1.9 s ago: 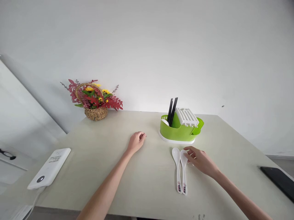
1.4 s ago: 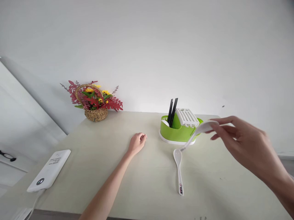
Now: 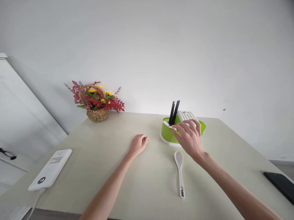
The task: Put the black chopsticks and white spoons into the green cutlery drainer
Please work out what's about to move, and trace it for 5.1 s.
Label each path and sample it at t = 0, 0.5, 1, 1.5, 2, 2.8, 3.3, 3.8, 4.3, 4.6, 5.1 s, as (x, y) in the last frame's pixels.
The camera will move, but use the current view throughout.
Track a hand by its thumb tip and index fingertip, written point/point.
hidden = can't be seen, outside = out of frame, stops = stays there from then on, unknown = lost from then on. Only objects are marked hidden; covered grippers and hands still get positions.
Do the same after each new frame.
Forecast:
white spoon: (170, 127) (165, 122) (202, 117) stops
white spoon: (180, 172) (180, 172) (180, 172) (180, 173) (188, 118) (175, 128) (216, 124) stops
green cutlery drainer: (181, 131) (181, 131) (181, 131) (181, 131) (181, 131) (181, 131) (183, 130) (197, 127) (215, 127) (217, 126) (217, 126)
right hand: (177, 129)/(173, 128) (172, 127)/(168, 125) (185, 148)/(184, 146) (175, 156)/(176, 159) (195, 119)/(191, 115) (181, 131)/(173, 127) (180, 133)/(183, 117) (196, 129)/(202, 115) (216, 126)/(223, 113) (214, 129)/(231, 111) (194, 154)/(212, 127)

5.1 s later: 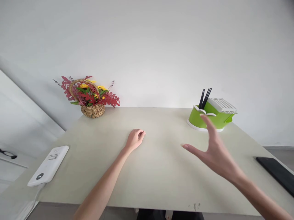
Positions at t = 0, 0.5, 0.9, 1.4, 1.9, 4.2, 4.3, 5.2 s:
green cutlery drainer: (212, 116) (212, 116) (212, 116) (212, 116) (212, 116) hidden (198, 118) (167, 127)
left hand: (145, 133)/(145, 136) (146, 134)/(146, 138) (147, 135)/(147, 139) (150, 138)/(150, 140) (150, 137)/(150, 140) (150, 137)/(150, 140) (150, 137)/(150, 139) (156, 143)/(146, 125)
right hand: (186, 145)/(205, 118) (181, 153)/(183, 139) stops

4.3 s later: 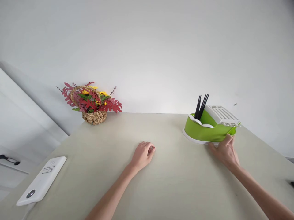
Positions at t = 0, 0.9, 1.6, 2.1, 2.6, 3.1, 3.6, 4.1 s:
bunch of black chopsticks: (201, 108) (201, 108) (201, 108) (201, 108) (201, 108) (153, 121) (154, 121) (152, 118)
green cutlery drainer: (211, 127) (174, 138) (168, 140) stops
left hand: (155, 148)/(155, 151) (161, 156)/(150, 135) (159, 155)/(151, 134) (124, 126)/(133, 123) (148, 98)/(149, 103) (169, 111)/(165, 109) (167, 114)/(167, 115) (158, 98)/(163, 104)
right hand: (208, 141)/(220, 135) (177, 153)/(183, 145) (182, 155)/(179, 150) (194, 150)/(200, 145) (194, 149)/(200, 145) (192, 148)/(198, 145) stops

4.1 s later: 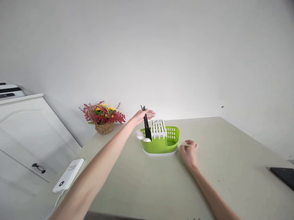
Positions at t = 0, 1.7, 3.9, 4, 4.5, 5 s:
bunch of black chopsticks: (147, 123) hidden (105, 161) stops

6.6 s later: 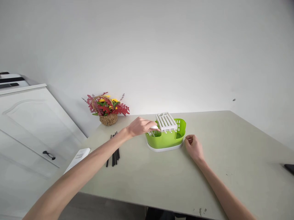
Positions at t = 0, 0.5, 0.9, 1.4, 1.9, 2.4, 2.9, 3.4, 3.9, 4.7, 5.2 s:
white spoon: (154, 128) (130, 109) (126, 138) (123, 150) (126, 151) (127, 151) (130, 152) (122, 154) stops
white spoon: hidden (130, 113) (124, 140) (125, 152) (126, 153) (127, 153) (127, 155) (129, 152) stops
green cutlery drainer: (166, 133) (166, 133) (166, 133) (166, 133) (166, 133) (166, 133) (166, 133) (166, 133) (166, 133) (160, 129) (133, 124)
left hand: (158, 131)/(154, 127) (126, 102)/(126, 112) (129, 129)/(122, 136) (130, 142)/(121, 143) (132, 139)/(124, 143) (133, 135)/(129, 137) (134, 135)/(131, 138) (132, 129)/(130, 130) (147, 121)/(145, 119) (164, 121)/(164, 114) (130, 116)/(133, 110)

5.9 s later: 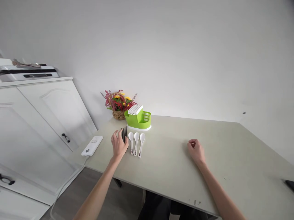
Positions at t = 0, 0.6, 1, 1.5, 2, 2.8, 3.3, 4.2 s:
bunch of black chopsticks: (124, 134) (122, 137) (121, 140) (118, 144) (116, 144) (115, 145) (116, 145) hidden
left hand: (126, 137)/(123, 130) (126, 148)/(127, 141) (121, 153)/(123, 144) (117, 154)/(116, 143) (115, 150)/(113, 143) (114, 151)/(114, 145) (115, 151)/(114, 147) unknown

